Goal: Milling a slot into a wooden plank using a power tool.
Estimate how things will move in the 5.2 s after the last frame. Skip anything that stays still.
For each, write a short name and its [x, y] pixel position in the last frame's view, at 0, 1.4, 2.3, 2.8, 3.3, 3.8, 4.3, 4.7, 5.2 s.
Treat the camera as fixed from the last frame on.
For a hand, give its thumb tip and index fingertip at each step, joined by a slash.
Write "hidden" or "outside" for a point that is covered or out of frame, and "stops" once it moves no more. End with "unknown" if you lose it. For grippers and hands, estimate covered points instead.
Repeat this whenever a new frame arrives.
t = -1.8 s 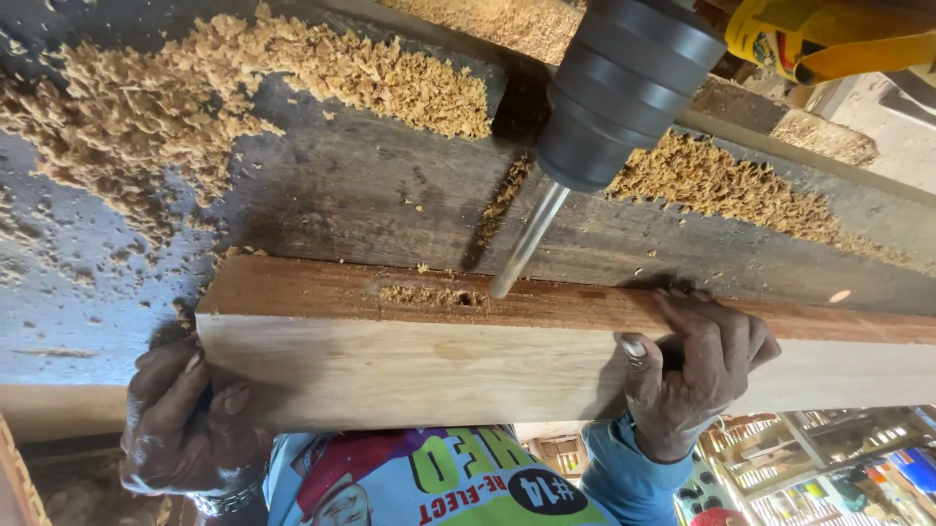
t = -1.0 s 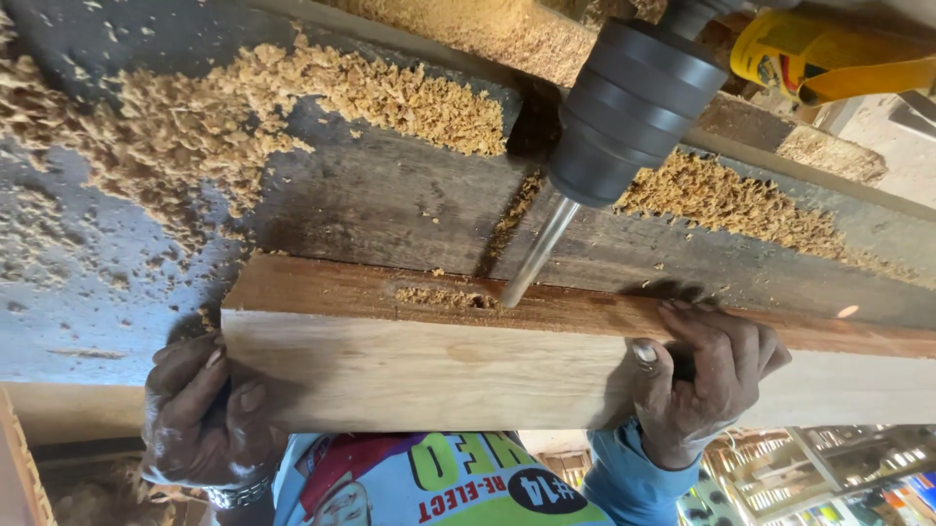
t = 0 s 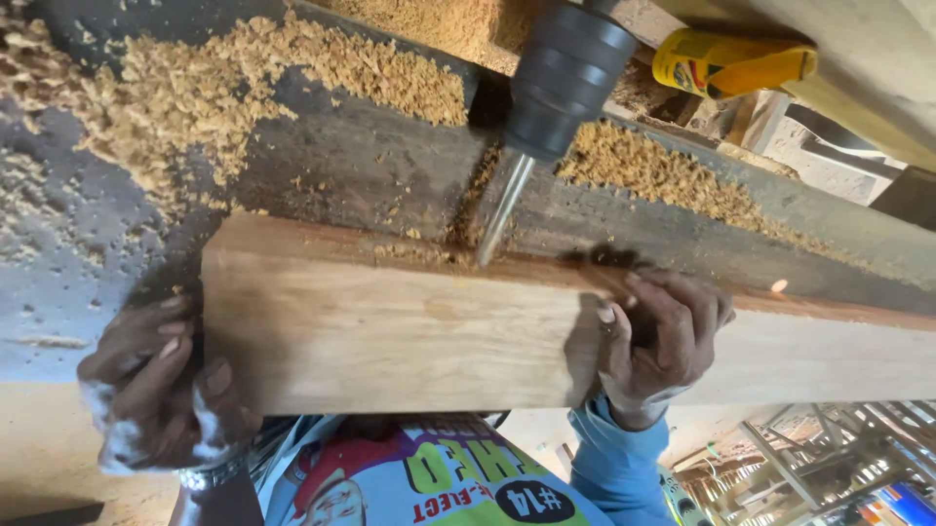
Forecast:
light wooden plank: [548, 339] [572, 350] [585, 347] [591, 339] [592, 333] [602, 343] [620, 507] [586, 497] [580, 475]
left hand: [215, 362]/[181, 345] [159, 376]/[188, 344] [160, 355]/[180, 328] [164, 340]/[190, 317] [157, 325]/[187, 301] [147, 312]/[169, 284] [140, 396]/[125, 371] [21, 462]/[15, 446] [170, 428]/[168, 411]
right hand: [600, 303]/[627, 290] [440, 382]/[485, 329] [442, 390]/[482, 324] [457, 366]/[475, 325] [478, 329]/[476, 322] [484, 332]/[486, 330] [423, 430]/[461, 412] [438, 419]/[453, 403] [484, 410]/[491, 390]

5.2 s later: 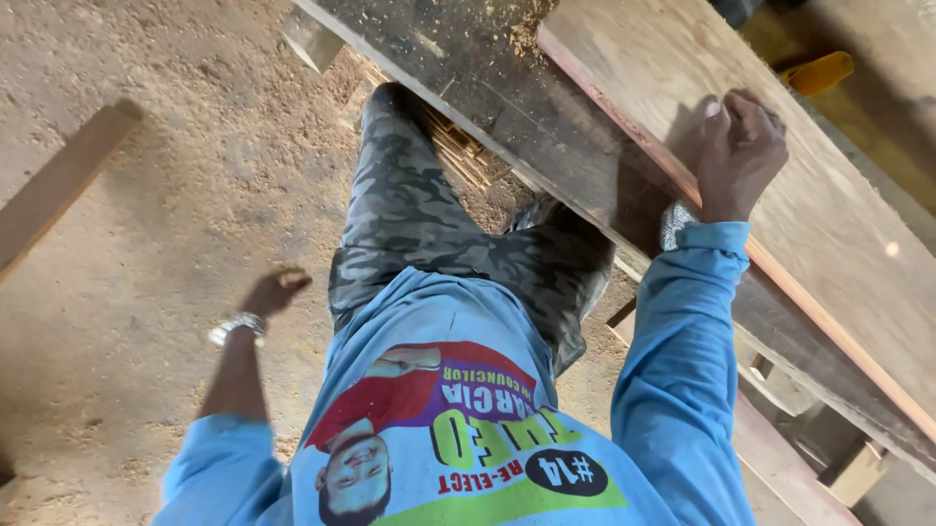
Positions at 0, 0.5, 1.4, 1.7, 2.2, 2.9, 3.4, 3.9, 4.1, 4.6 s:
light wooden plank: [768, 183] [755, 168] [787, 185] [792, 185] [781, 184] [842, 181] [823, 155] [796, 161] [795, 147] [774, 174]
left hand: [304, 280]/[301, 273] [123, 179]/[127, 174] [331, 169]/[381, 164] [462, 274]/[481, 231] [200, 146]/[219, 172] outside [381, 138]/[401, 153] [446, 152]/[448, 139] [484, 76]/[492, 62] outside
right hand: [719, 114]/[725, 101] [717, 104]/[720, 94] [730, 112]/[736, 102] [729, 114]/[731, 105] [733, 124]/[737, 117] [769, 98]/[768, 97] [754, 83]/[757, 92] [780, 97]/[804, 97] [776, 86]/[798, 89] [771, 82]/[788, 78]

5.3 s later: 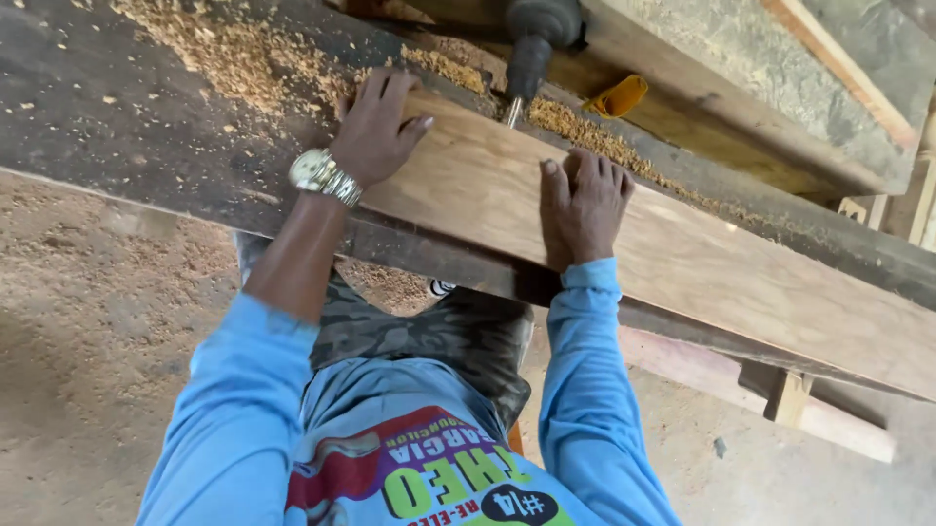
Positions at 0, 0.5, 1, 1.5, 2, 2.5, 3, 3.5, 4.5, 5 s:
light wooden plank: [614, 241] [611, 219] [577, 206] [567, 200] [563, 198] [562, 199] [574, 235] [584, 241] [582, 245] [563, 235]
left hand: [429, 120]/[413, 86] [435, 157]/[421, 121] [433, 220]/[398, 150] [429, 219]/[397, 157] [432, 215]/[392, 162] [434, 214]/[395, 162] [480, 234]/[463, 183] [427, 208]/[431, 185] [419, 262]/[380, 222] [412, 257]/[368, 216]
right hand: [552, 168]/[572, 158] [560, 205]/[588, 169] [563, 216]/[587, 191] [560, 214]/[585, 194] [562, 214]/[585, 199] [560, 216]/[584, 197] [566, 233]/[589, 215] [577, 235]/[595, 212] [567, 233]/[589, 209] [562, 230]/[587, 216]

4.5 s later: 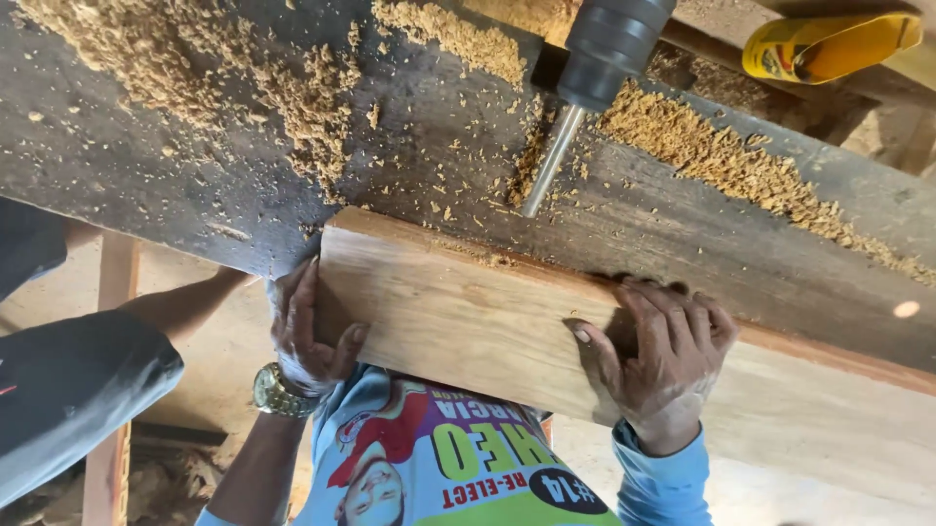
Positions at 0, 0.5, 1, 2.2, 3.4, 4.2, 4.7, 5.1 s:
light wooden plank: [585, 351] [559, 331] [560, 324] [564, 313] [573, 311] [618, 341] [606, 325] [606, 319]
left hand: [359, 320]/[313, 261] [350, 312]/[295, 254] [333, 309]/[293, 257] [300, 280]/[284, 255] [292, 265]/[280, 241] [293, 252]/[286, 237] [292, 241]/[289, 230] [290, 234]/[291, 226]
right hand: [573, 321]/[623, 287] [568, 311]/[620, 291] [570, 306]/[620, 285] [535, 284]/[603, 254] [554, 286]/[617, 264] [645, 364]/[660, 351] [659, 356]/[662, 340] [665, 353]/[669, 339]

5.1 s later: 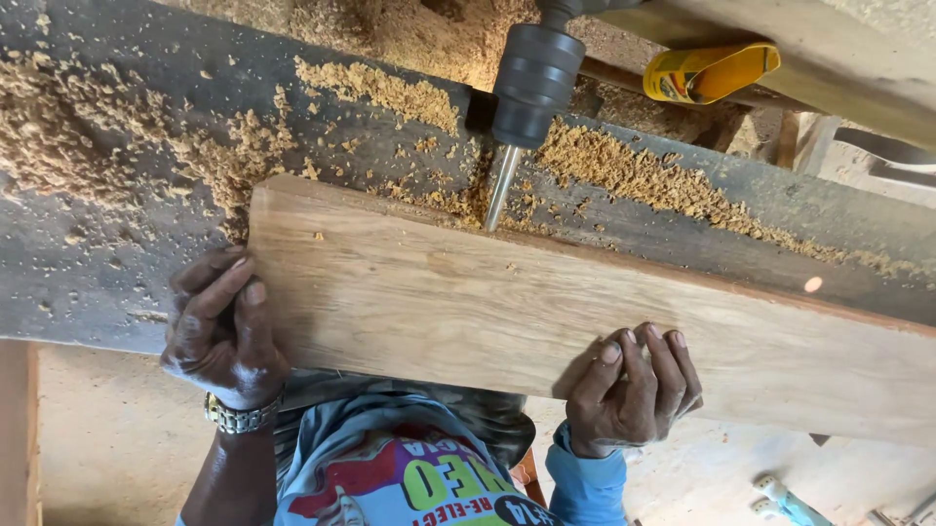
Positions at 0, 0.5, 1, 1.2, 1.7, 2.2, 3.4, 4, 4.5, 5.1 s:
light wooden plank: [563, 324] [563, 314] [563, 310] [562, 309] [564, 299] [570, 290] [593, 346] [539, 355] [533, 333] [543, 353]
left hand: [251, 283]/[251, 275] [250, 273]/[253, 264] [248, 266]/[250, 257] [247, 263]/[246, 250] [246, 247]/[248, 238] [252, 232]/[249, 218] [349, 214]/[335, 159] [321, 320]/[301, 276] [299, 296]/[292, 276] [374, 319]/[377, 291]
right hand: [620, 349]/[622, 337] [625, 344]/[625, 333] [630, 342]/[630, 330] [630, 341]/[630, 329] [635, 337]/[635, 325] [643, 329]/[643, 317] [606, 357]/[643, 332] [577, 389]/[606, 364] [577, 383]/[612, 362] [577, 380]/[614, 362]

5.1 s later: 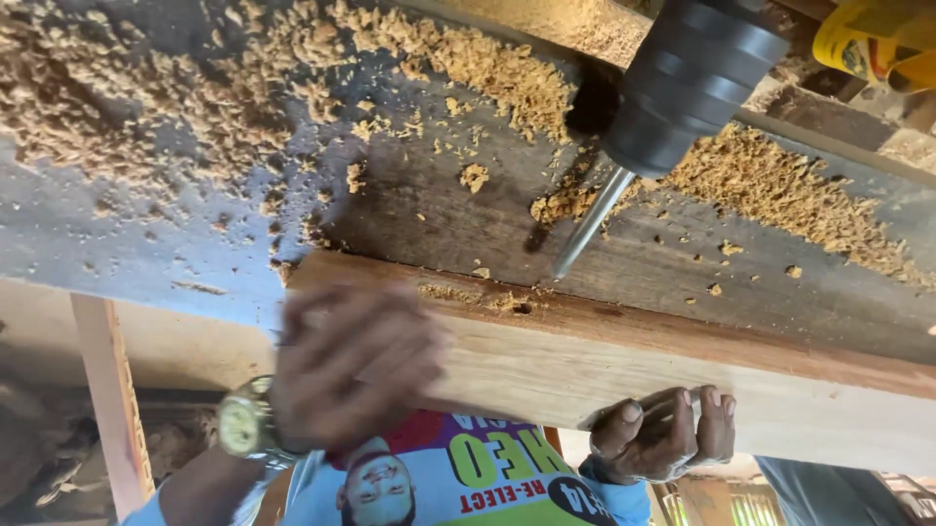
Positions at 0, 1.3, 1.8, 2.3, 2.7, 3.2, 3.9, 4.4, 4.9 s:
light wooden plank: [600, 368] [587, 374] [589, 367] [586, 363] [596, 360] [603, 355] [609, 352] [617, 348] [627, 333]
left hand: [431, 356]/[438, 338] [350, 335]/[300, 273] [345, 323]/[295, 257] [347, 319]/[299, 255] [350, 307]/[303, 237] [352, 298]/[305, 221] [347, 289]/[314, 213] [356, 272]/[328, 193] [361, 253]/[346, 170]
right hand: [635, 409]/[678, 393] [642, 411]/[678, 388] [645, 408]/[684, 386] [649, 404]/[687, 380] [654, 397]/[691, 376] [663, 397]/[699, 374] [684, 404]/[712, 375] [696, 402]/[718, 372] [708, 392]/[726, 363]

